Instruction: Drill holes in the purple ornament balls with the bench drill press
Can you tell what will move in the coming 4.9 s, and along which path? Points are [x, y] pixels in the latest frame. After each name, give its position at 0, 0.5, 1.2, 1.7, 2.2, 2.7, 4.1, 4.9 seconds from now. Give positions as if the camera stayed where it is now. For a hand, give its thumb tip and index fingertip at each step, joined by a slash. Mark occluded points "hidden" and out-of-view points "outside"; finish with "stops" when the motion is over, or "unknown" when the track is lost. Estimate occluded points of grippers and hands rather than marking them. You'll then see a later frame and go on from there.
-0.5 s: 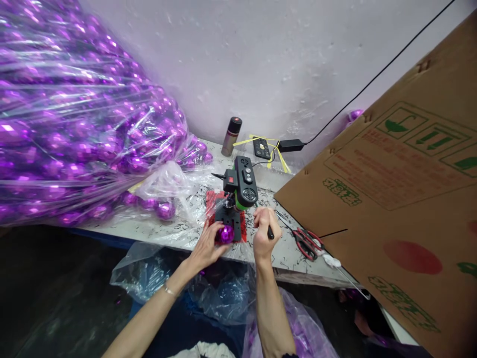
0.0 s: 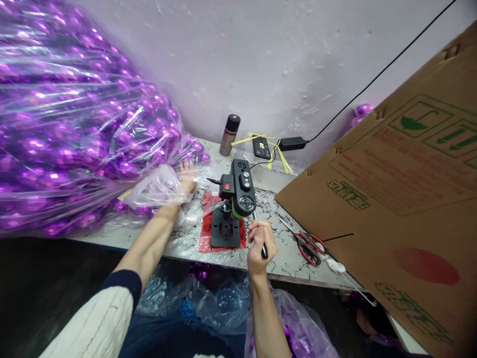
purple ornament ball: hidden hidden [213, 230] [221, 244] [222, 228] [227, 225] [229, 224] [221, 244]
black drill press lever: [263, 249] [264, 247] [268, 243] [264, 233] [272, 240] [272, 243] [256, 251] [268, 244]
right hand: [260, 229]/[248, 243] [260, 227]/[248, 239] [263, 222]/[252, 238] [252, 237]/[261, 223] [266, 220]/[253, 227] [266, 222]/[254, 232] [254, 239]/[244, 242] [266, 224]/[253, 238]

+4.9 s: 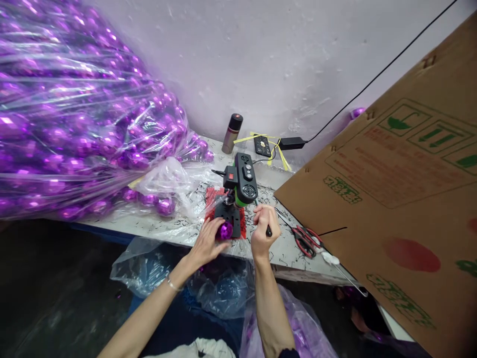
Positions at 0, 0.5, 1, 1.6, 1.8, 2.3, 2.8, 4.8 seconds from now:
purple ornament ball: [224, 230] [204, 270] hidden hidden hidden hidden hidden hidden
purple ornament ball: hidden hidden [193, 180] [220, 213] [223, 210] [233, 213] [232, 212] [209, 270]
black drill press lever: [268, 229] [262, 235] [262, 235] [272, 225] [270, 227] [269, 230] [258, 237] [264, 231]
right hand: [266, 210]/[254, 223] [261, 219]/[250, 230] [260, 219]/[248, 228] [268, 205]/[257, 221] [266, 208]/[255, 222] [263, 212]/[254, 223] [256, 224]/[246, 229] [261, 215]/[251, 226]

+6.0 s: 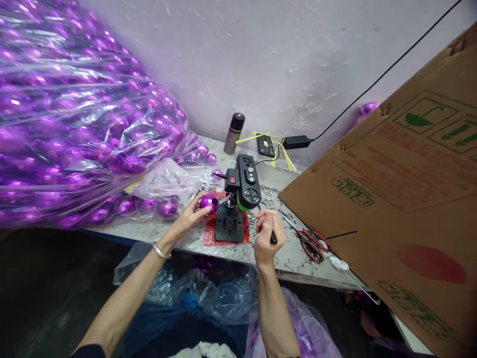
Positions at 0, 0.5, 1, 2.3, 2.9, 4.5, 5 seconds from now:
purple ornament ball: [209, 204] [219, 219] [228, 217] [232, 220] [232, 219] hidden hidden
black drill press lever: [272, 236] [274, 233] [272, 235] [260, 245] [257, 244] [266, 240] [267, 239]
left hand: [211, 205]/[210, 194] [224, 222]/[219, 205] [233, 225]/[230, 209] [237, 228]/[233, 211] [236, 228]/[233, 210] unknown
right hand: [268, 216]/[256, 229] [270, 212]/[259, 229] [268, 215]/[256, 229] [258, 232]/[248, 238] [255, 233]/[247, 239] [264, 222]/[251, 232] [264, 221]/[253, 231]

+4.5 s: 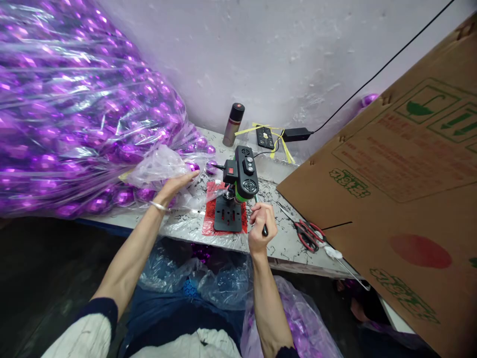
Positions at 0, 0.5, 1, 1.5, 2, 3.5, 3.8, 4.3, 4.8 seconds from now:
purple ornament ball: hidden [211, 204] [219, 208] [220, 204] [228, 208] [231, 210] stops
right hand: [262, 211]/[249, 222] [261, 211]/[250, 220] [263, 209]/[251, 219] [263, 211]/[251, 221] [266, 205]/[254, 217] [255, 221]/[246, 226] stops

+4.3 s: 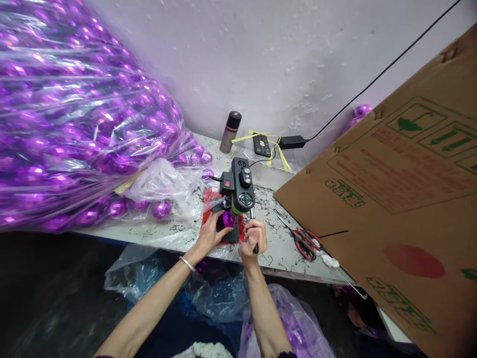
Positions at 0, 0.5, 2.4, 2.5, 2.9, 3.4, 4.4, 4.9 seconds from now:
purple ornament ball: [208, 176] [208, 176] [208, 171] [209, 170] [205, 174] [197, 180] [223, 217] [228, 219]
black drill press lever: [255, 246] [256, 246] [261, 243] [261, 242] [261, 243] [263, 240] [265, 239] [259, 244]
left hand: [229, 227]/[225, 212] [229, 227]/[225, 212] [211, 181]/[207, 167] [212, 179]/[209, 167] unknown
right hand: [254, 232]/[244, 240] [253, 232]/[244, 239] [259, 225]/[248, 235] [258, 225]/[247, 236] [259, 225]/[247, 235] [260, 222]/[249, 233] [261, 221]/[249, 233] [256, 228]/[245, 236]

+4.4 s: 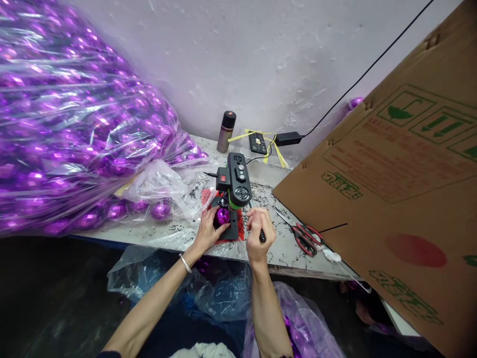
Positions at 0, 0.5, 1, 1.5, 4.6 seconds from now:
black drill press lever: [262, 234] [256, 239] [252, 242] [252, 241] [263, 224]
large clear plastic bag of purple balls: [78, 129] [78, 129] [78, 129] [78, 129] outside
left hand: [228, 223]/[221, 206] [231, 225]/[225, 209] [231, 225]/[226, 209] [231, 224]/[226, 209] [122, 186]/[128, 174]
right hand: [256, 216]/[245, 229] [253, 223]/[242, 231] [250, 229]/[241, 234] [249, 228]/[241, 234] [158, 154]/[160, 146]

